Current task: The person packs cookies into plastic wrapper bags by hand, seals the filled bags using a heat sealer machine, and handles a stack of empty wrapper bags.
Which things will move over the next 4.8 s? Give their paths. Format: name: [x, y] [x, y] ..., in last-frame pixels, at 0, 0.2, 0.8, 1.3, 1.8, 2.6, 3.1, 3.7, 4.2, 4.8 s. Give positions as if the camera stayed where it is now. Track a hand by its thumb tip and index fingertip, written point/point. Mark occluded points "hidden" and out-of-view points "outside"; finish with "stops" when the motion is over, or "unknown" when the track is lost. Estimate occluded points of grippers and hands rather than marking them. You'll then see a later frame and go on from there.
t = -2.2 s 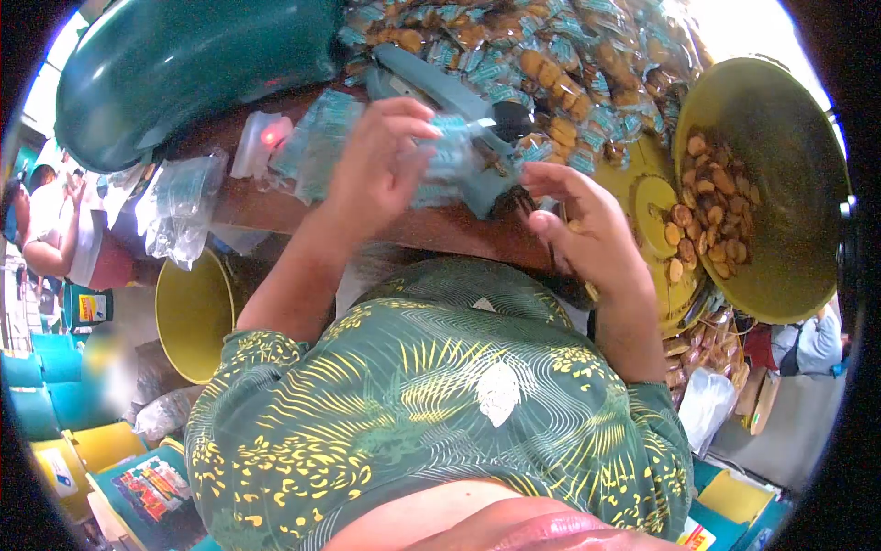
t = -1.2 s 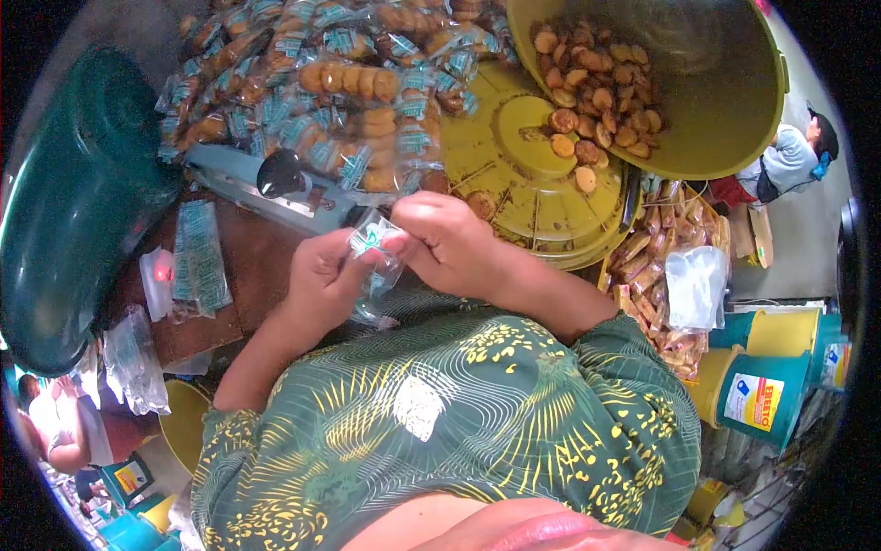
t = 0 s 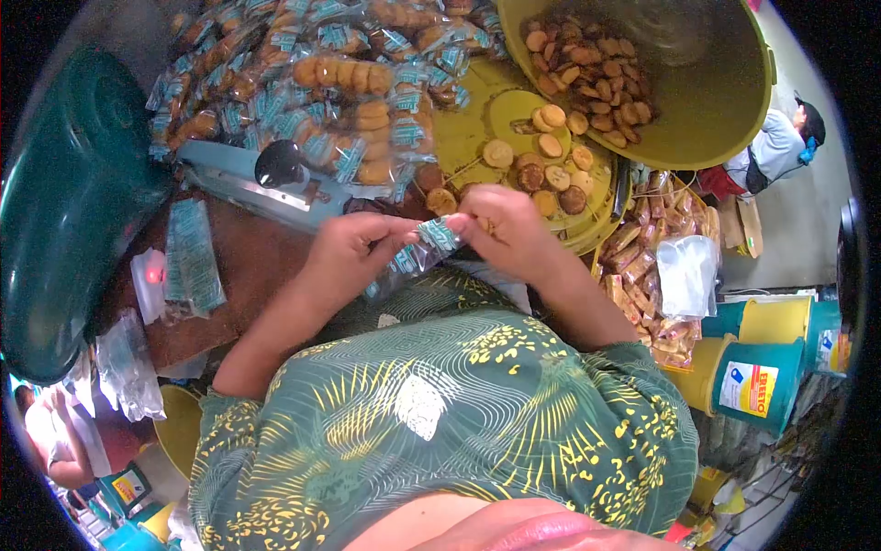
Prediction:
clear cookie wrapper bag with teal print: [417, 251] [406, 249] [416, 226] [413, 234] [415, 240] [417, 243] [408, 232] [408, 239] stops
small bunch of round golden cookies: hidden [529, 169] [518, 167] [521, 185] [490, 210] [429, 232] [409, 229] [412, 239] hidden hidden
small bunch of round golden cookies: hidden hidden hidden [489, 154] [489, 154] [489, 154] [496, 152] [460, 168] [423, 221] [413, 239]
small bunch of round golden cookies: hidden hidden hidden hidden hidden hidden hidden hidden [522, 147] [549, 141]
left hand: [406, 238]/[413, 226] [394, 240]/[398, 228] [407, 219]/[411, 196] [406, 226]/[408, 207] [411, 236]/[417, 208] [430, 253]/[434, 212] [418, 260]/[424, 217] [407, 264]/[417, 219] [420, 261]/[427, 219] [419, 264]/[431, 226]
right hand: [449, 226]/[462, 216] [520, 172]/[533, 160] [537, 162]/[527, 141] [503, 192]/[513, 160] [485, 218]/[471, 183] [433, 214]/[435, 201] [497, 146]/[505, 131] [460, 179]/[453, 144] [425, 207]/[434, 196] [560, 139]/[567, 137]

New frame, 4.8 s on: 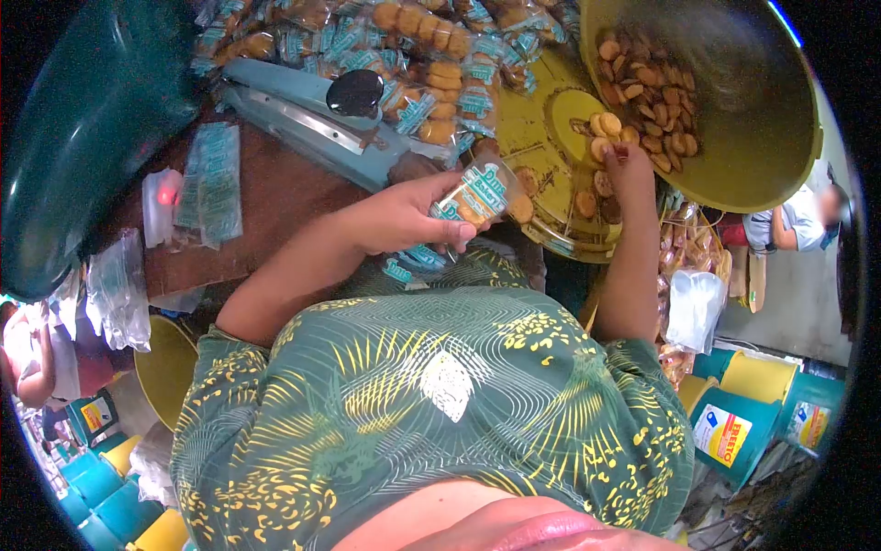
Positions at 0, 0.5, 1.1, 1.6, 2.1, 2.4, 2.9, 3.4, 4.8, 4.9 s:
clear cookie wrapper bag with teal print: [464, 211] [468, 222] [463, 211] [464, 209] [461, 205] [462, 208] [440, 202] [442, 205] stops
small bunch of round golden cookies: [603, 147] [519, 194] [478, 197] [476, 202] [472, 195] [473, 197] hidden hidden hidden hidden
small bunch of round golden cookies: hidden hidden [607, 126] [604, 126] [582, 147] [570, 155] [563, 161] [557, 173] [458, 161] [458, 181]
left hand: [474, 235]/[487, 200] [480, 255]/[492, 211] [483, 239]/[488, 193] [476, 247]/[490, 186] [474, 241]/[487, 185] [474, 242]/[489, 184] [425, 143]/[471, 175] [453, 188]/[471, 167] [473, 231]/[481, 170] [474, 233]/[480, 175]
right hand: [612, 148]/[619, 149] [507, 184]/[507, 178] [501, 192]/[505, 176] [607, 130]/[607, 109] [582, 151]/[585, 145] [578, 154]/[584, 138] [561, 176]/[564, 142] [557, 178]/[567, 154] [477, 172]/[484, 147] [479, 169]/[489, 156]

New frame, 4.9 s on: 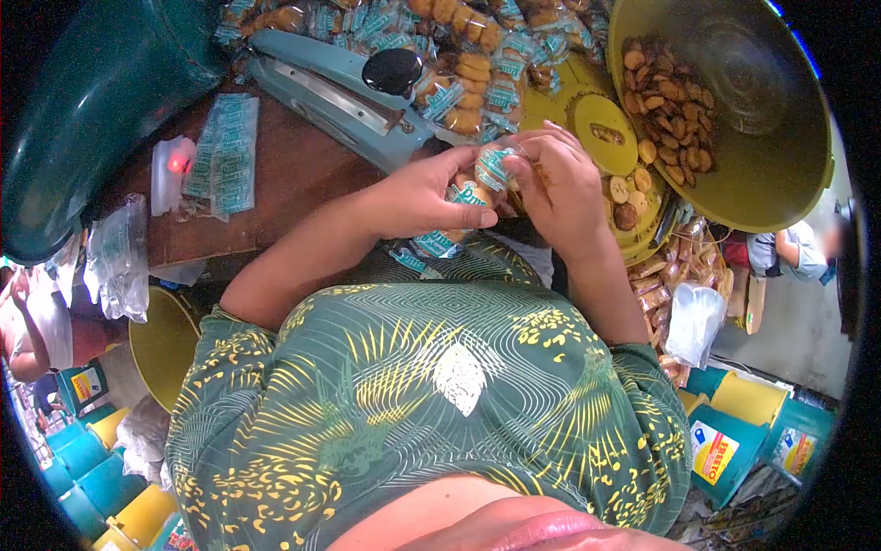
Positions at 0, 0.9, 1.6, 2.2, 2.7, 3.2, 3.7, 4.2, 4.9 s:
clear cookie wrapper bag with teal print: [467, 198] [480, 193] [357, 159] [322, 151] [323, 149] [334, 228] hidden hidden hidden
stack of empty teal-printed wrapper bags: [231, 154] [231, 154] [231, 154] [231, 154] [231, 154] [231, 154] [231, 154] [232, 153] [150, 141]
light blue heat sealer with black knob: [344, 96] [344, 96] [328, 94] [294, 96] [302, 93] [337, 95] stops
small bunch of round golden cookies: [493, 168] [496, 180] [352, 143] [316, 122] [323, 120] hidden hidden hidden hidden
left hand: [498, 224]/[505, 167] [479, 235]/[496, 167] [346, 180]/[347, 148] [308, 163]/[322, 137] [307, 142]/[319, 123] [301, 259]/[333, 183] [223, 131]/[199, 142] [230, 138]/[208, 139] [145, 109]/[148, 96]
right hand: [507, 160]/[518, 148] [512, 153]/[523, 111] [429, 96]/[439, 48] [377, 82]/[338, 38] [380, 82]/[342, 49] [439, 133]/[427, 86] [559, 188]/[564, 155] [587, 197]/[593, 168] [547, 203]/[538, 169]

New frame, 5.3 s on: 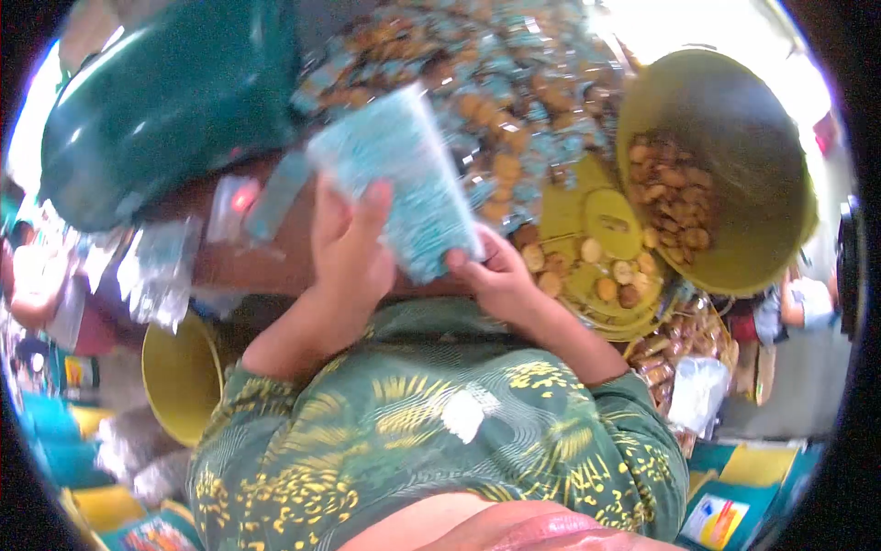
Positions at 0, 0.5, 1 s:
stack of empty teal-printed wrapper bags: [399, 183] [485, 290] [426, 191]
left hand: [381, 186]/[369, 149] [447, 323]/[461, 289] [396, 226]/[406, 178]
right hand: [448, 257]/[435, 232] [467, 279]/[476, 244] [435, 263]/[429, 229]

